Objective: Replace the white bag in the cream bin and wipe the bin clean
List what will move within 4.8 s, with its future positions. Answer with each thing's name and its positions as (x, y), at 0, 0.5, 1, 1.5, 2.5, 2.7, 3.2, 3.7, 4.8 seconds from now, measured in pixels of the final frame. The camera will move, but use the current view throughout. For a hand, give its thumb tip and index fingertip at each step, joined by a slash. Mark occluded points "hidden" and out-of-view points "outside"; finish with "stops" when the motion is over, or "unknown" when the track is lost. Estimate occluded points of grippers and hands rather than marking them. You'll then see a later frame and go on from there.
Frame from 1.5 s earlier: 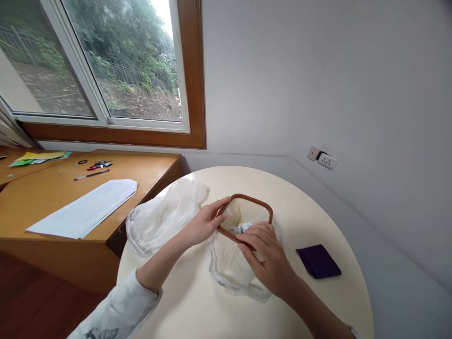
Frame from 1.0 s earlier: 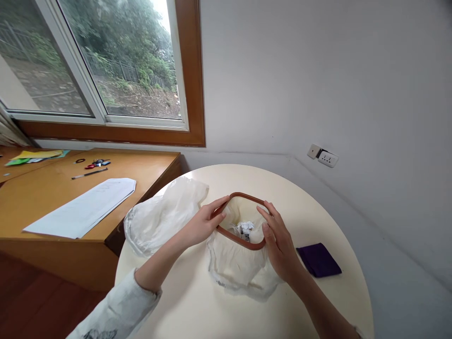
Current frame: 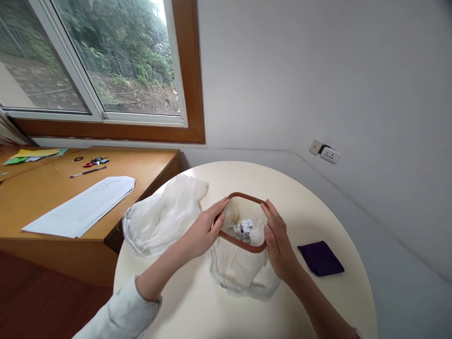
cream plastic bin: (243, 241) (244, 241) (241, 215) (230, 187) (225, 183) stops
brown bin rim ring: (244, 222) (245, 222) (240, 198) (229, 173) (224, 169) stops
white bag with paper scraps: (243, 264) (244, 264) (247, 231) (235, 198) (231, 192) stops
folded purple cloth: (321, 258) (321, 258) (321, 258) (321, 258) (321, 258) (321, 261) (254, 254) (219, 239) (219, 238)
left hand: (225, 215)/(232, 200) (231, 244)/(241, 231) (236, 217)/(247, 210) (230, 185)/(234, 182) (224, 181)/(228, 175) (212, 199)/(207, 210) (192, 246)/(181, 259) (195, 249)/(185, 264) (218, 327)/(229, 277)
right hand: (268, 228)/(262, 206) (272, 228)/(276, 203) (309, 236)/(309, 220) (309, 239)/(308, 226) (321, 252)/(308, 238) (327, 266)/(315, 254) (259, 260)/(250, 247) (217, 252)/(216, 234) (258, 305)/(251, 267)

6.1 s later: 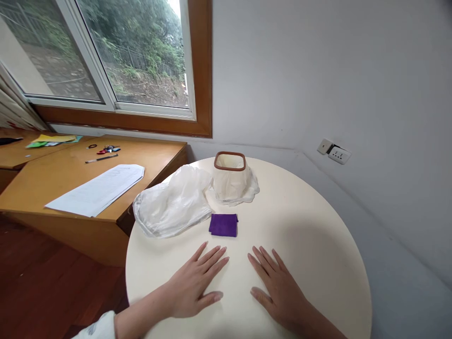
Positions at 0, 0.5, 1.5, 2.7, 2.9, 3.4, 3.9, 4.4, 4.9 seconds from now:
cream plastic bin: (230, 176) (230, 176) (230, 176) (230, 176) (230, 176) (226, 176) (233, 178) (247, 187) (254, 211)
brown bin rim ring: (230, 161) (230, 161) (230, 161) (230, 161) (230, 161) (227, 161) (235, 162) (250, 169) (257, 191)
white bag with paper scraps: (234, 184) (234, 184) (234, 184) (234, 184) (234, 184) (227, 185) (233, 187) (245, 198) (252, 223)
folded purple cloth: (224, 225) (224, 225) (253, 226) (226, 233) (211, 231) (215, 231) (214, 230) (210, 226) (207, 227)
left hand: (219, 297)/(231, 259) (218, 275)/(227, 260) (204, 209)/(197, 221) (204, 210)/(196, 222) (205, 209)/(199, 222) (224, 228)/(221, 237) (221, 224)/(219, 235) (221, 225)/(222, 231) (225, 227)/(223, 212)
right hand: (255, 289)/(249, 257) (255, 267)/(246, 250) (255, 226)/(248, 222) (228, 237)/(220, 229) (215, 230)/(208, 224) (232, 167)/(228, 163) (238, 171)/(238, 173) (255, 181)/(253, 182) (271, 209)/(265, 209)

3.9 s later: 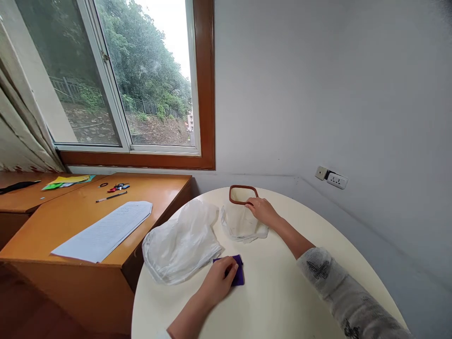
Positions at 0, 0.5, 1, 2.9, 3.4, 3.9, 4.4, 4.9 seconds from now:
cream plastic bin: (242, 210) (257, 219) (269, 247) hidden hidden (272, 255) (271, 252) (272, 249)
brown bin rim ring: (243, 195) (259, 202) (269, 226) (270, 227) (275, 217) (321, 221) (334, 266) (334, 270)
white bag with paper scraps: (243, 219) (257, 231) (268, 261) hidden hidden (273, 266) (272, 262) (272, 261)
left hand: (237, 263)/(235, 276) (236, 264)/(238, 272) (240, 266)/(236, 249) unknown
right hand: (247, 204)/(248, 206) (264, 213)/(263, 214) (285, 243)/(279, 244) (279, 240)/(275, 241) (284, 231)/(279, 231) (322, 241)/(317, 237) (327, 278)/(323, 277) (325, 283)/(319, 276)

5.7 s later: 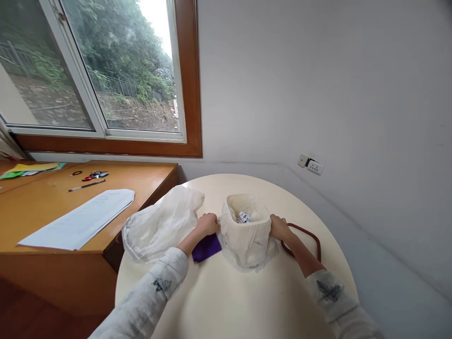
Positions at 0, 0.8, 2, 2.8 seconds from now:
white bag with paper scraps: (246, 235) (247, 208) (248, 189) (256, 167)
left hand: (221, 220)/(219, 216) (207, 183)/(205, 182) (232, 153)/(232, 156) (244, 235)/(215, 197)
right hand: (267, 226)/(267, 227) (289, 191)/(284, 189) (263, 170)/(255, 167) (266, 117)/(268, 120)

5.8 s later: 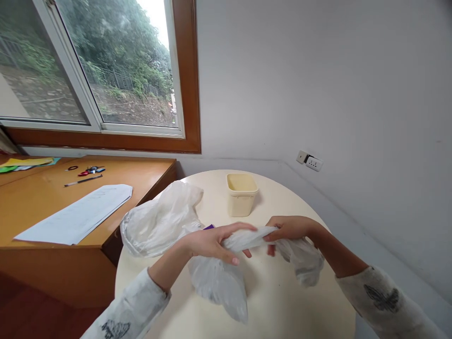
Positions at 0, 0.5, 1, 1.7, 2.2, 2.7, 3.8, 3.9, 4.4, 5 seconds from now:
white bag with paper scraps: (237, 259) (245, 230) (243, 221) (218, 246) (215, 238) (227, 256) (241, 285) (241, 285) (242, 286) (236, 251)
left hand: (242, 265)/(255, 234) (238, 223)/(236, 233) (231, 210)/(229, 212) (227, 213)/(226, 217) (235, 211)/(238, 217) (224, 244)/(221, 254) (233, 277)/(224, 284) (235, 279)/(225, 284) (236, 270)/(229, 282) (233, 237)/(241, 232)
right hand: (267, 241)/(274, 249) (277, 230)/(276, 232) (268, 226)/(264, 229) (222, 264)/(218, 262) (205, 252)/(199, 259) (275, 238)/(260, 252) (213, 247)/(209, 250) (214, 245)/(214, 248) (222, 236)/(228, 237) (231, 208)/(236, 207)

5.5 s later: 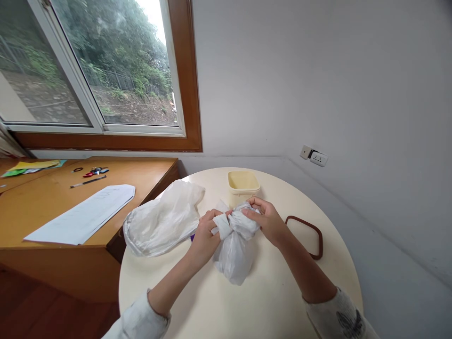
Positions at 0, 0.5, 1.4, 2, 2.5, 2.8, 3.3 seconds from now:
white bag with paper scraps: (234, 243) (235, 243) (229, 245) (234, 253) (238, 255) (233, 247) (231, 248)
left hand: (232, 227)/(236, 222) (231, 227)/(238, 223) (229, 230)/(231, 238) (236, 233)/(236, 237) (231, 225)/(233, 231) (234, 226)/(231, 228) (230, 219)/(235, 224)
right hand: (244, 209)/(246, 211) (241, 221)/(234, 221) (236, 227)/(235, 223) (239, 233)/(233, 228) (238, 233)/(239, 237) (234, 226)/(231, 223) (227, 238)/(226, 233)

